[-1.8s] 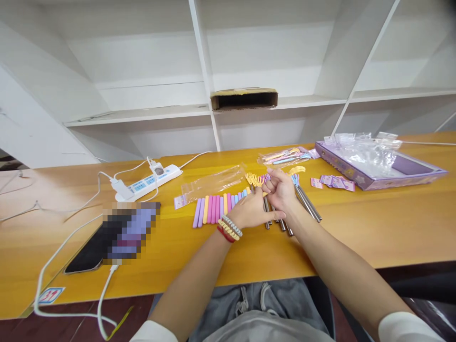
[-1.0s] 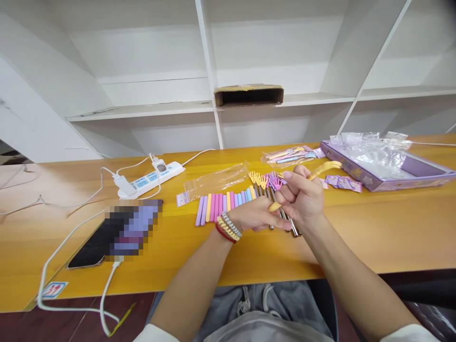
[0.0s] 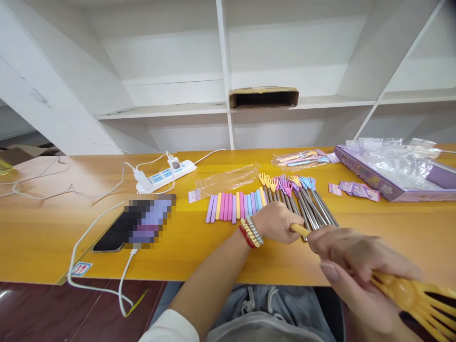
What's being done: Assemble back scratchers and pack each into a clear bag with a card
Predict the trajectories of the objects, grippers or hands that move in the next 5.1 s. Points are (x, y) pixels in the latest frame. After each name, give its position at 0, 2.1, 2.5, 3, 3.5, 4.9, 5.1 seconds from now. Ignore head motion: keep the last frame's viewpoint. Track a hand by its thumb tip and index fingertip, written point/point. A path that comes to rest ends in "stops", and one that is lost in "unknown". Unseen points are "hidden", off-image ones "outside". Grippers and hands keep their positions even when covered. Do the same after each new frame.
metal rod with yellow claw: (360, 271) (331, 267) (322, 219) (315, 180) (302, 184) (287, 190) (287, 191)
yellow handle sleeve: (299, 230) (270, 315) (219, 274) (245, 178) (256, 196) (251, 190) (251, 190)
left hand: (299, 232)/(288, 233) outside/(256, 333) (233, 295)/(219, 289) (255, 185)/(244, 193) (269, 201)/(261, 209) (259, 191)/(254, 200) (258, 191)/(254, 200)
right hand: (320, 267)/(361, 289) (310, 259)/(329, 279) unknown

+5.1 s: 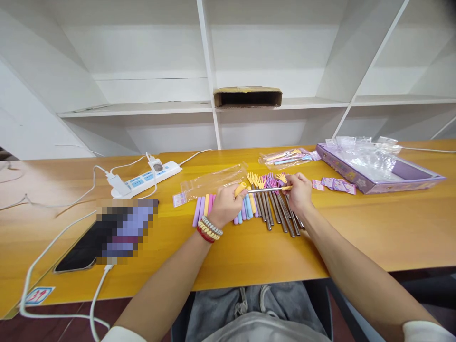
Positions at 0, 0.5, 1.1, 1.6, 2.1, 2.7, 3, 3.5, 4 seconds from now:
metal rod with yellow claw: (274, 189) (275, 189) (291, 183) (284, 179) (282, 184) (274, 197) (273, 200) (272, 203) (272, 204)
yellow handle sleeve: (239, 190) (239, 192) (242, 185) (228, 176) (232, 178) (236, 181) (235, 179) (225, 178) (213, 179)
left hand: (246, 190)/(243, 200) (249, 193)/(246, 206) (252, 184)/(253, 191) (233, 177)/(235, 184) (237, 179)/(237, 188) (238, 184)/(238, 186) (234, 185)/(237, 176) (226, 181)/(226, 178) (211, 180)/(211, 178)
right hand: (285, 176)/(294, 184) (293, 174)/(297, 179) (285, 169)/(289, 189) (285, 170)/(283, 178) (279, 171)/(277, 180) (270, 184)/(272, 177) (268, 187)/(269, 181) (270, 189)/(271, 183) (272, 183)/(271, 183)

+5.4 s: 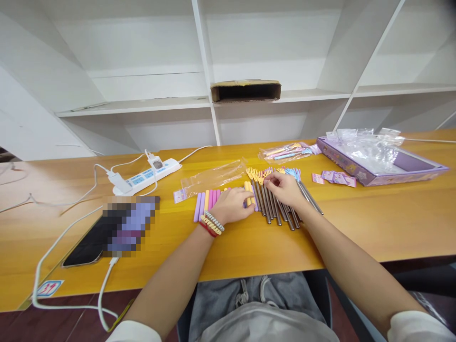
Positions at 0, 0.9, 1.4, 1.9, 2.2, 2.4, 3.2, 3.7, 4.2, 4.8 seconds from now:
clear plastic bag: (211, 181) (211, 181) (211, 181) (211, 181) (211, 181) (215, 178) (211, 169) (277, 200) (307, 256) (258, 225)
small purple card: (180, 196) (180, 196) (180, 196) (180, 196) (180, 196) (180, 196) hidden hidden hidden (254, 184)
left hand: (253, 205)/(253, 200) (251, 204)/(248, 197) (247, 197)/(246, 193) (234, 186)/(232, 182) (234, 187)/(233, 184) (220, 181)/(220, 178) (189, 178)/(188, 175) (234, 190)/(236, 185) (266, 213)/(270, 206) (256, 191)/(250, 202)
right hand: (267, 183)/(265, 183) (306, 155)/(303, 161) (311, 175)/(322, 172) (313, 175)/(321, 170) (314, 176)/(319, 177) (316, 176)/(321, 174) (309, 174)/(315, 169) (305, 163)/(298, 168) (269, 233)/(261, 218) (263, 206)/(258, 190)

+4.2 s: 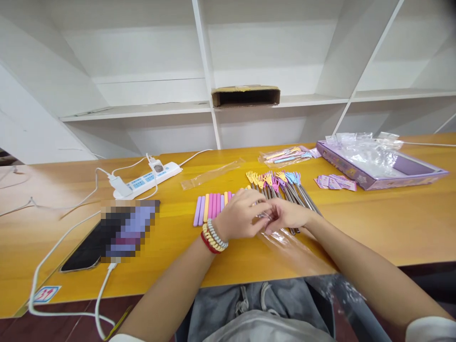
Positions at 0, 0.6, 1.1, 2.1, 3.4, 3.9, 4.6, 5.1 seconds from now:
clear plastic bag: (306, 261) (256, 230) (256, 249) (260, 256) (257, 251) (256, 249) (270, 243) (238, 177)
small purple card: hidden (255, 188) (261, 197) (262, 199) (347, 181) (341, 183) (341, 183) hidden
left hand: (267, 217)/(271, 210) (257, 194)/(251, 206) (261, 202)/(260, 203) (261, 205)/(264, 188) (259, 206)/(263, 183) (260, 203)/(259, 180) (265, 209)/(263, 210) (206, 171)/(203, 172)
right hand: (270, 237)/(262, 223) (263, 210)/(259, 194) (268, 197)/(263, 194) (268, 200)/(266, 197) (348, 167)/(357, 167) (272, 204)/(272, 206) (268, 210)/(273, 215) (320, 157)/(302, 169)

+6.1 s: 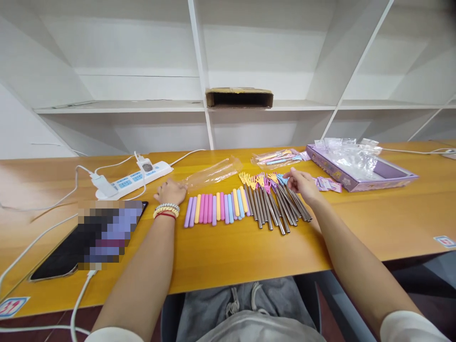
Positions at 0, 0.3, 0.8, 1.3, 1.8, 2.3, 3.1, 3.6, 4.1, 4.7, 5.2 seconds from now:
clear plastic bag: (209, 176) (208, 173) (263, 182) (259, 219) (247, 195) (339, 149) (346, 155) (346, 155) hidden hidden hidden
clear plastic bag: (210, 172) (209, 171) (262, 181) (259, 220) (248, 196) (339, 149) (346, 155) (346, 155) hidden hidden hidden
blue back scratcher: hidden hidden hidden hidden hidden hidden hidden (278, 164) (284, 167) (265, 170) (257, 170)
clear bag with purple header card: hidden hidden hidden hidden hidden hidden hidden (282, 163) (287, 166) (271, 166) (262, 166)
left hand: (187, 186)/(175, 183) (184, 180)/(183, 179) (206, 181)/(203, 174) (213, 191)/(210, 182) (210, 180)/(203, 169) (204, 172)/(199, 169) (211, 179)/(207, 176) (217, 185)/(216, 184) (220, 187)/(219, 186) (226, 180)/(230, 184) (238, 191)/(238, 186)
right hand: (290, 168)/(285, 179) (285, 173)/(282, 183) (315, 163)/(280, 165) (274, 193)/(260, 195) (277, 201)/(279, 204) (345, 158)/(348, 160) (350, 158)/(366, 153) (290, 170)/(281, 162) (287, 167)/(284, 167) (264, 174)/(260, 171) (264, 180)/(270, 165)

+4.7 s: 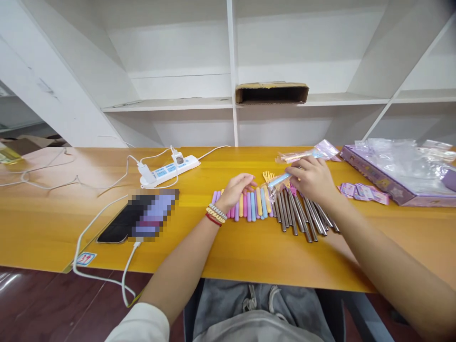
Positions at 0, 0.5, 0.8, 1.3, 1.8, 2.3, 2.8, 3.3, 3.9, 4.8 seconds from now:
blue back scratcher: (294, 170) (285, 169) (294, 180) (294, 178) (291, 178) (290, 177) (290, 177) (283, 175) (264, 163) (260, 160)
clear bag with purple header card: (301, 166) (291, 166) (299, 178) (301, 177) (300, 176) (300, 175) (299, 176) (295, 173) (320, 163) (340, 173)
left hand: (252, 178)/(255, 181) (264, 190)/(263, 184) (268, 195)/(267, 190) (257, 189)/(259, 185) (260, 189)/(256, 186) (256, 183)/(254, 184) (259, 185)/(258, 178) (255, 181)/(255, 177) (234, 168)/(234, 169) (233, 167)/(231, 170)
right hand: (291, 174)/(287, 171) (292, 181)/(300, 165) (304, 172)/(295, 174) (300, 172)/(302, 177) (298, 173)/(299, 178) (299, 172)/(300, 178) (300, 173)/(298, 176) (313, 164)/(303, 170) (342, 165)/(338, 168) (313, 168)/(310, 169)

